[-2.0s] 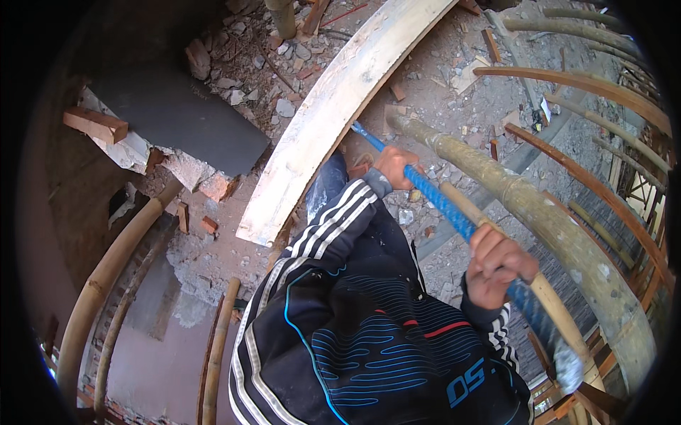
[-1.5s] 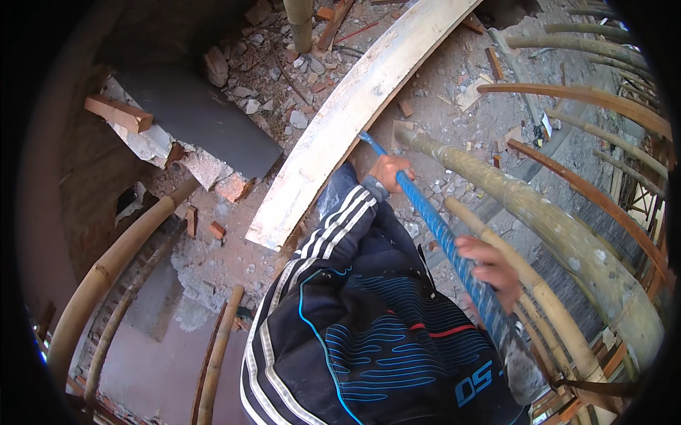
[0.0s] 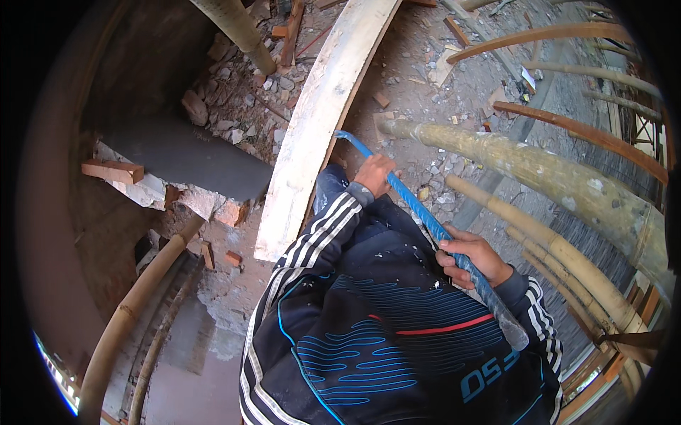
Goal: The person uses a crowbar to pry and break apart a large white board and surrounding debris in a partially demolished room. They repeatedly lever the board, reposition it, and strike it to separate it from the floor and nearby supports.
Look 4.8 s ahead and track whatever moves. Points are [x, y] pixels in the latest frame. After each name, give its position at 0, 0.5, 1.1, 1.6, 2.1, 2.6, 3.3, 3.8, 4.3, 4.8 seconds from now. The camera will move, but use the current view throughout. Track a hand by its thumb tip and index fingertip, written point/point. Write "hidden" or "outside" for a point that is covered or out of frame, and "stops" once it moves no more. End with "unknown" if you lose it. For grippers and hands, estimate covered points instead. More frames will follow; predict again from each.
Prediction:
blue metal crowbar: [422, 214] [427, 211] [436, 142] [374, 151] [370, 205] [364, 207] [364, 203] [359, 208] [370, 198] [371, 205]
left hand: [398, 175]/[391, 172] [401, 172]/[388, 172] [421, 154]/[413, 161] [391, 167]/[400, 172] [376, 199]/[378, 208] [374, 201]/[378, 208] [375, 196]/[379, 202] [346, 193]/[349, 199] [361, 179]/[368, 189] [373, 191]/[377, 200]
right hand: [443, 244]/[433, 238] [454, 217]/[441, 233] [421, 172]/[431, 142] [413, 242]/[415, 239] [412, 275]/[415, 279] [420, 261]/[420, 271] [423, 247]/[425, 260] [414, 247]/[416, 256] [434, 273]/[438, 289] [428, 271]/[436, 276]

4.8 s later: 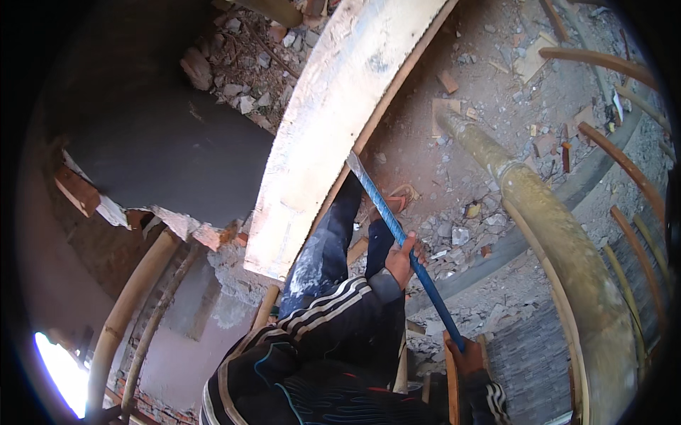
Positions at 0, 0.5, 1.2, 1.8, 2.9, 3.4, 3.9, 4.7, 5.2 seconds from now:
blue metal crowbar: [404, 243] [396, 239] [399, 250] [423, 271] [410, 204] [420, 200] [423, 236] [417, 224] [411, 205]
left hand: [412, 232]/[413, 245] [413, 238]/[411, 242] [406, 240]/[401, 238] [417, 237]/[418, 236] [419, 196]/[418, 190] [431, 192]/[422, 190] [427, 205]/[428, 226] [431, 222]/[424, 223] [422, 193]/[418, 192]
right hand: [448, 343]/[454, 346] [443, 311]/[447, 313] [431, 347]/[436, 349] [464, 404]/[471, 416] [430, 276]/[434, 285] [438, 262]/[441, 267] [418, 397]/[429, 398] [453, 307]/[455, 306] [441, 242]/[441, 239]

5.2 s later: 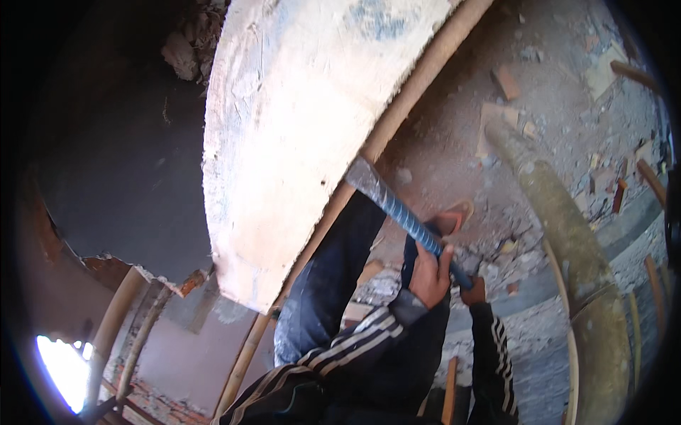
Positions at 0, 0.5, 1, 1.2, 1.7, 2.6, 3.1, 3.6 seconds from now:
blue metal crowbar: [434, 245] [430, 309] [411, 397] [419, 372] [442, 274] [438, 221] [475, 342] [456, 260]
left hand: [449, 248]/[444, 245] [443, 326]/[436, 316] [430, 363]/[434, 345] [423, 274]/[426, 286] [468, 239]/[458, 260] [473, 187]/[462, 206] [491, 236]/[497, 242] [476, 236]/[466, 238]
right hand: [464, 286]/[465, 281] [441, 416]/[446, 411] outside outside [459, 369]/[463, 368] [446, 316]/[451, 321] outside [452, 373]/[457, 369]

